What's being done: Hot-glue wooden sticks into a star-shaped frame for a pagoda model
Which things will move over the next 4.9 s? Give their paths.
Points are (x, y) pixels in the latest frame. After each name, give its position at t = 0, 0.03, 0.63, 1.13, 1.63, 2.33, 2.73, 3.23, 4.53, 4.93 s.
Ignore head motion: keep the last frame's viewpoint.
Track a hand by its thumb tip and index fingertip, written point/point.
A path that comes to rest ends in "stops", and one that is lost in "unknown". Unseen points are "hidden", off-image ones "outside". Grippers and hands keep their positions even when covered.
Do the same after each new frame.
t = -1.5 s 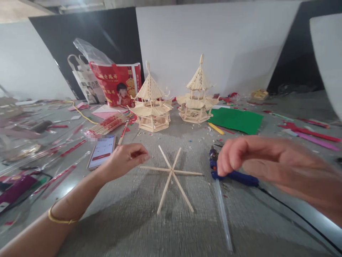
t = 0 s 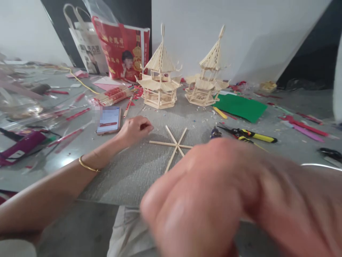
left hand: (150, 127)/(149, 129) (150, 127)/(149, 129) (157, 140)/(155, 139) (153, 135)/(153, 136) (153, 129)/(154, 130) (166, 130)/(170, 130) (164, 132)/(166, 133) (164, 133)/(164, 134) stops

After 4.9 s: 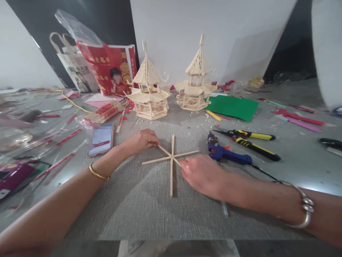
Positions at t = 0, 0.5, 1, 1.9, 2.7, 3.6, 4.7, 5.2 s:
blue hot glue gun: (222, 152) (222, 152) (222, 152) (220, 152) (242, 141) (201, 156) (201, 157) (203, 151)
right hand: (185, 168)/(186, 172) (183, 168)/(187, 172) (231, 148)/(227, 141) (234, 158)/(226, 149) (233, 153)/(228, 154) (195, 169)/(197, 169) (195, 169)/(197, 170) (195, 162)/(209, 171)

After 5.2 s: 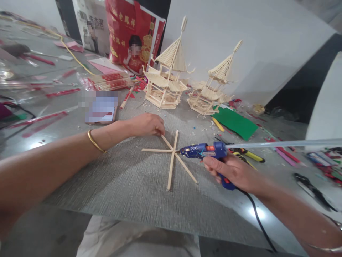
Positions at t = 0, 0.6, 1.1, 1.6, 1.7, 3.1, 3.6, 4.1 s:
blue hot glue gun: (210, 152) (210, 149) (212, 147) (208, 150) (209, 150) hidden (224, 140) (216, 144)

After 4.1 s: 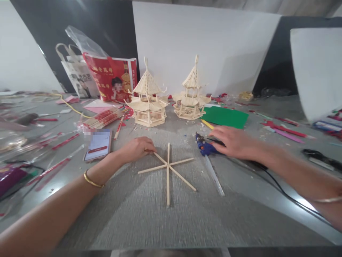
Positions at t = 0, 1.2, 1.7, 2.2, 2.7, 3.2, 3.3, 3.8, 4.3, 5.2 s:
six-armed wooden stick star: (168, 165) (168, 165) (168, 165) (168, 165) (168, 165) (168, 165) (169, 165) (169, 165) (170, 161) (175, 154)
blue hot glue gun: (207, 147) (217, 146) stops
left hand: (153, 150)/(157, 154) (150, 150)/(155, 148) (141, 143)/(144, 143) (143, 145)/(144, 146) (146, 151)/(152, 146) (147, 150)/(151, 148) (151, 154)/(152, 154) (154, 170)/(148, 172) (152, 163)/(148, 167) (153, 153)/(154, 152)
right hand: (213, 144)/(211, 141) (190, 220)/(193, 225) (199, 252)/(202, 253) (196, 256)/(201, 256) (199, 256)/outside (194, 245)/(204, 242) (191, 211)/(198, 214) (192, 185)/(193, 187) (193, 181)/(194, 184) (216, 133)/(209, 147)

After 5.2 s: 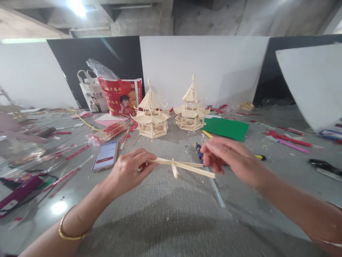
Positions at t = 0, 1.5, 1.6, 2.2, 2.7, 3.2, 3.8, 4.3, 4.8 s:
six-armed wooden stick star: (174, 163) (170, 165) (170, 168) (172, 178) stops
left hand: (154, 163)/(155, 162) (159, 161)/(154, 166) (159, 163)/(154, 167) (159, 174)/(158, 176) stops
right hand: (207, 144)/(204, 157) (194, 166)/(194, 168) (195, 165)/(194, 167) (192, 174)/(189, 175) (186, 181)/(174, 176) (183, 182)/(170, 178) (189, 174)/(176, 170) (186, 177)/(178, 175) (186, 180)/(188, 184)

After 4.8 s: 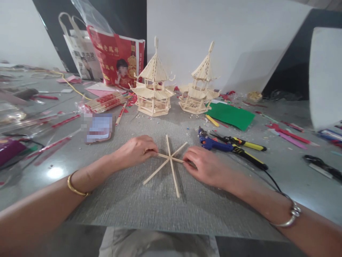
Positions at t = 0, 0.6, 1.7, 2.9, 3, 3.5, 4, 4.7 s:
six-armed wooden stick star: (170, 158) (176, 147) (165, 149) (167, 151) stops
left hand: (157, 151)/(156, 155) (157, 142)/(158, 145) (153, 147)/(154, 148) (155, 148)/(157, 152) (155, 148)/(157, 152) (154, 149)/(157, 152) (160, 158)/(152, 161) (164, 179)/(150, 183)
right hand: (185, 160)/(186, 165) (197, 153)/(193, 146) (180, 150)/(179, 153) (181, 147)/(172, 148) (181, 146)/(171, 146) (181, 143)/(179, 146) (196, 164)/(203, 173) (189, 174)/(190, 177)

